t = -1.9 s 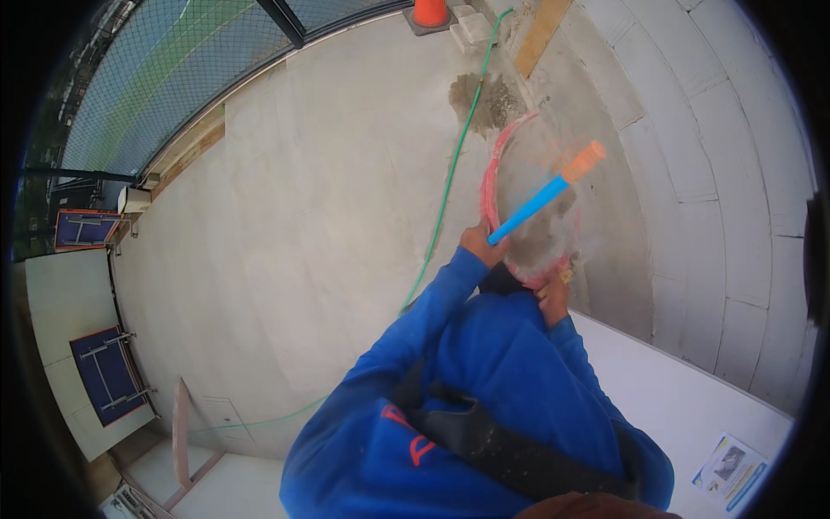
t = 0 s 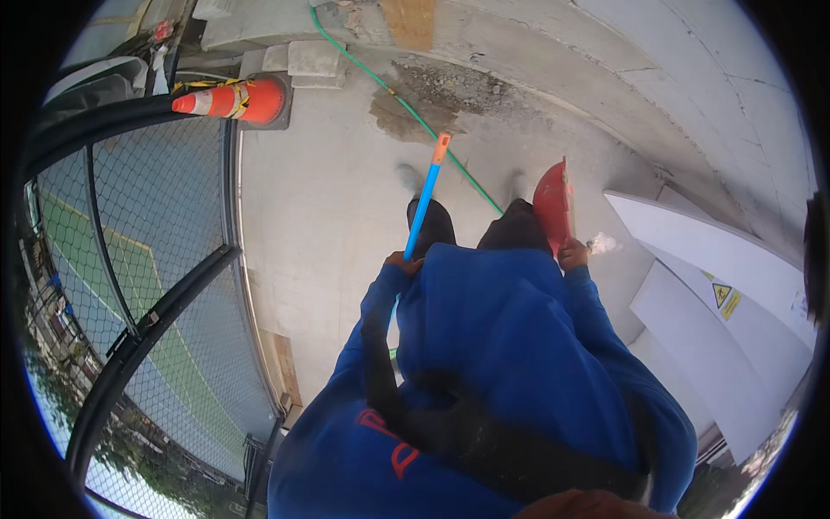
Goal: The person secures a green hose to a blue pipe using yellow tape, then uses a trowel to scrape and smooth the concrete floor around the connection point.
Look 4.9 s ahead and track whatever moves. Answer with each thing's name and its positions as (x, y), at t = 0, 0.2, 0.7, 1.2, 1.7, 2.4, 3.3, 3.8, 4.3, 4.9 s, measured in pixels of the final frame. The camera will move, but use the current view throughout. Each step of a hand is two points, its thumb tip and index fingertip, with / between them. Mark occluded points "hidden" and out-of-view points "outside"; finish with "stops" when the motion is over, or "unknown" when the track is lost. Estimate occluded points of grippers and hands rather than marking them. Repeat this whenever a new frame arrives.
broom with blue handle and green head: (414, 237) (414, 231) (390, 205) (433, 203) (363, 157) (354, 148) (360, 164) (373, 158) stops
red dustpan: (554, 208) (532, 228) (480, 272) (485, 305) (470, 280) (473, 272) (490, 245) (476, 235) (471, 203) hidden
trowel with wooden handle: (595, 244) (567, 277) (508, 288) (497, 306) (481, 319) (494, 300) (503, 276) (517, 214) (465, 131) (466, 138)
green hose: (409, 110) (409, 110) (409, 110) (409, 110) (409, 110) (409, 110) (409, 110) (409, 110) (415, 99) (380, 116)
left hand: (428, 256)/(414, 263) (389, 258)/(385, 258) (370, 212)/(360, 213) (406, 217)/(386, 217) (360, 164)/(341, 179) (349, 162)/(338, 176) (347, 178)/(342, 184) (360, 174)/(353, 174) (405, 91)/(411, 89) (375, 102)/(379, 100)
right hand: (563, 243)/(565, 245) (533, 258)/(530, 257) (487, 276)/(482, 276) (480, 293)/(472, 291) (466, 298)/(462, 301) (483, 283)/(478, 286) (480, 278)/(479, 281) (495, 227)/(499, 229) (470, 148)/(475, 142) (464, 154)/(469, 155)

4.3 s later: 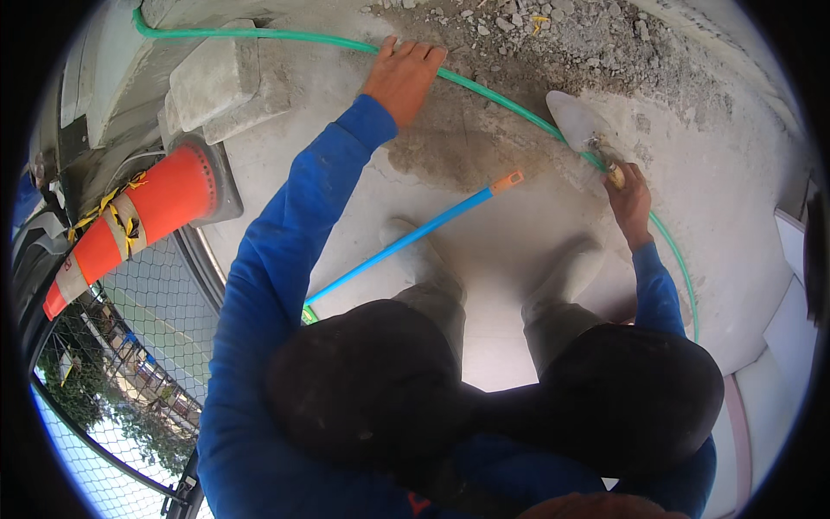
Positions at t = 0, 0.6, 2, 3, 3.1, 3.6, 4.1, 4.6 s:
trowel with wooden handle: (587, 136) (600, 160) (615, 106) (720, 90) (673, 91) (654, 150) (650, 162) (657, 156)
green hose: (454, 78) (406, 138) (389, 144) (370, 173) (366, 173) (337, 162) (334, 124) (416, 54)
left hand: (422, 68)/(434, 57) (339, 129)/(349, 118) (317, 141)/(335, 134) (314, 159)/(326, 154) (314, 160)/(326, 155) (303, 149)/(316, 145) (298, 108)/(320, 98) (340, 40)/(353, 20)
right hand: (606, 178)/(614, 162) (602, 203)/(609, 198) (630, 122)/(623, 120) (726, 112)/(706, 106) (697, 123)/(677, 123) (667, 171)/(670, 165) (665, 190)/(666, 181) (563, 191)/(566, 178)

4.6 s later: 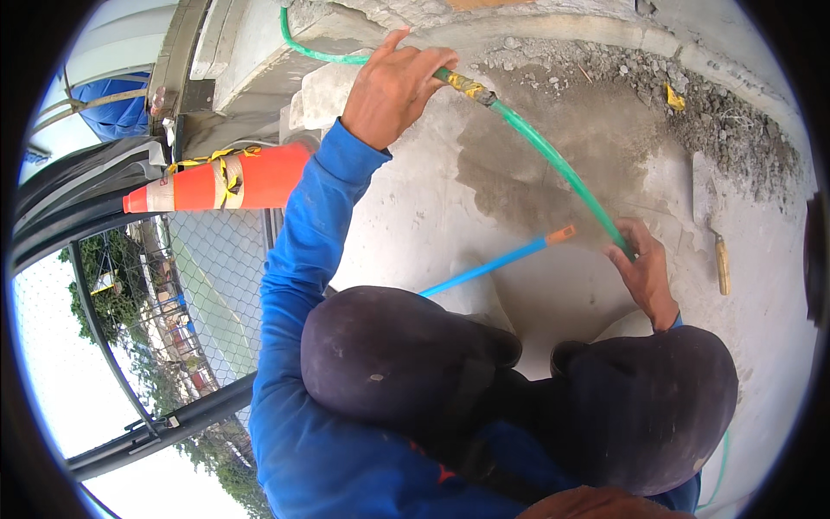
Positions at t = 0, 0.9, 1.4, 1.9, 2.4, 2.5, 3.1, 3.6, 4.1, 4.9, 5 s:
green hose: (512, 118) (525, 130) (506, 150) (499, 158) stops
long yellow and black tape: (223, 173) (223, 173) (223, 173) (223, 173) (223, 173) (223, 173) (223, 173) (223, 173) (248, 171) (155, 195) (156, 186)
left hand: (443, 78)/(453, 63) (449, 114)/(451, 102) (475, 215)/(488, 186) (440, 399)/(411, 387) outside/(390, 483) outside/(368, 475) (297, 444)/(315, 438) (141, 231)/(149, 241) (159, 194)/(167, 192) stops
right hand: (617, 241)/(622, 231) (635, 214)/(630, 234) (629, 280)/(631, 270) (687, 396)/(699, 411) outside outside (311, 406)/(358, 366) (239, 178)/(258, 172) (248, 159)/(256, 157) (143, 197)/(148, 213) (141, 182)/(148, 194)

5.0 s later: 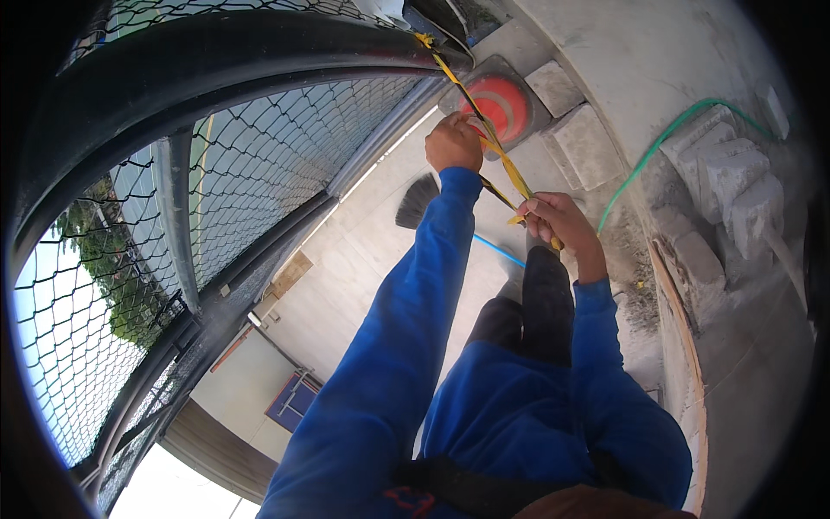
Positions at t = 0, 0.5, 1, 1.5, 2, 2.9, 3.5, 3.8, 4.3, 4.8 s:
long yellow and black tape: (510, 171) (476, 118) (531, 196) (481, 158) (493, 135) (507, 181) (495, 334) (502, 341) (503, 391) (513, 382)
short strip of yellow and black tape: hidden hidden hidden (561, 397) hidden hidden (547, 397) (533, 413) (511, 436) (513, 424)
left hand: (460, 121)/(465, 119) (456, 116)/(465, 123) (450, 115)/(451, 117) (459, 99)/(450, 105) (443, 143)/(431, 127) (462, 173)/(456, 165) (472, 340)/(462, 330) (476, 351)/(466, 336) (465, 393)/(460, 386) (494, 364)/(488, 357)
right hand: (530, 196)/(521, 208) (447, 41)/(442, 47) (625, 237)/(617, 235) (597, 389)/(593, 388) (551, 392)/(545, 389) (536, 393)/(532, 387) (535, 400)/(546, 397) (517, 402)/(519, 396) (503, 441)/(500, 436) (535, 391)/(525, 397)

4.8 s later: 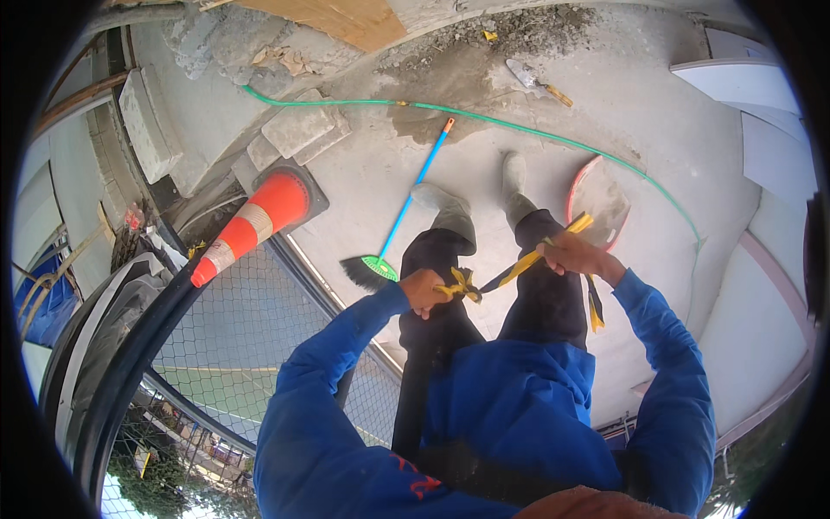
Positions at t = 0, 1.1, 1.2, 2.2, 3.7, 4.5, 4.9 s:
broom with blue handle and green head: (410, 199) (387, 160) (386, 156) (394, 178) stops
green hose: (431, 106) (431, 106) (431, 106) (431, 106) (431, 106) (431, 106) (412, 107)
long yellow and black tape: (499, 279) (499, 148) (499, 148) (510, 136) (423, 128) (427, 123) (447, 94)
short strip of yellow and black tape: (594, 305) (456, 123) (455, 125) (529, 102) (447, 91) (424, 103) (421, 61)
left hand: (451, 296)/(435, 300) (389, 166)/(386, 166) (390, 164)/(386, 165) (454, 142)/(457, 143) (421, 122)/(424, 123) (414, 122)/(409, 115) (390, 105)/(390, 96)
right hand: (540, 246)/(556, 264) (461, 129)/(462, 120) (461, 131)/(463, 122) (498, 119)/(492, 112) (431, 123)/(430, 119) (425, 114)/(428, 112) (425, 72)/(426, 65)

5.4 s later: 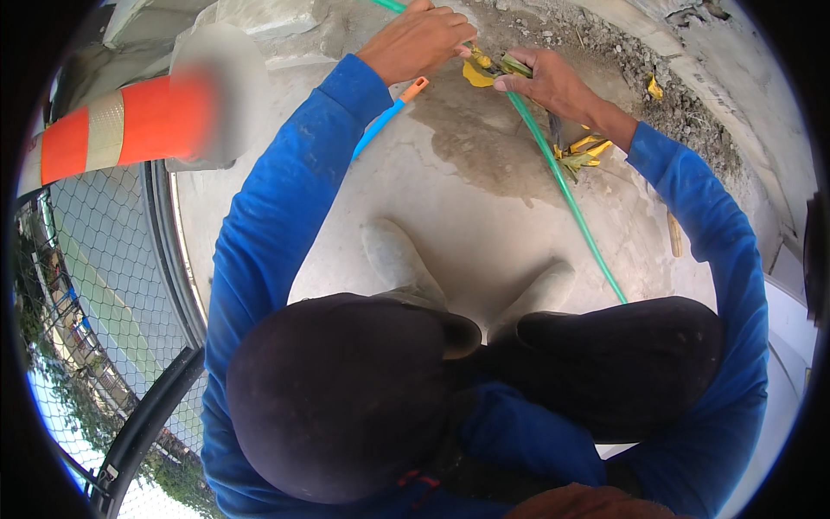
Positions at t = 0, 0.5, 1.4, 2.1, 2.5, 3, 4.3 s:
green hose: (516, 101) (516, 94) (516, 85) (531, 96) (539, 84) (500, 116) (533, 106)
long yellow and black tape: (558, 136) (557, 89) (528, 69) (491, 68) (548, 121) (544, 118) (560, 172)
short strip of yellow and black tape: (516, 65) (532, 37) (528, 17) (462, 156) (501, 195) (532, 57) hidden
left hand: (456, 55)/(471, 47) (463, 56)/(482, 34) (470, 54)/(473, 39) (501, 50)/(481, 45) (501, 52)/(494, 25) (464, 71)/(476, 53) (510, 88)/(508, 50)
right hand: (497, 85)/(507, 77) (520, 54)/(511, 50) (517, 44)/(512, 29) (466, 151)/(481, 94) (512, 193)/(507, 178) (524, 74)/(507, 87) (490, 103)/(492, 82)

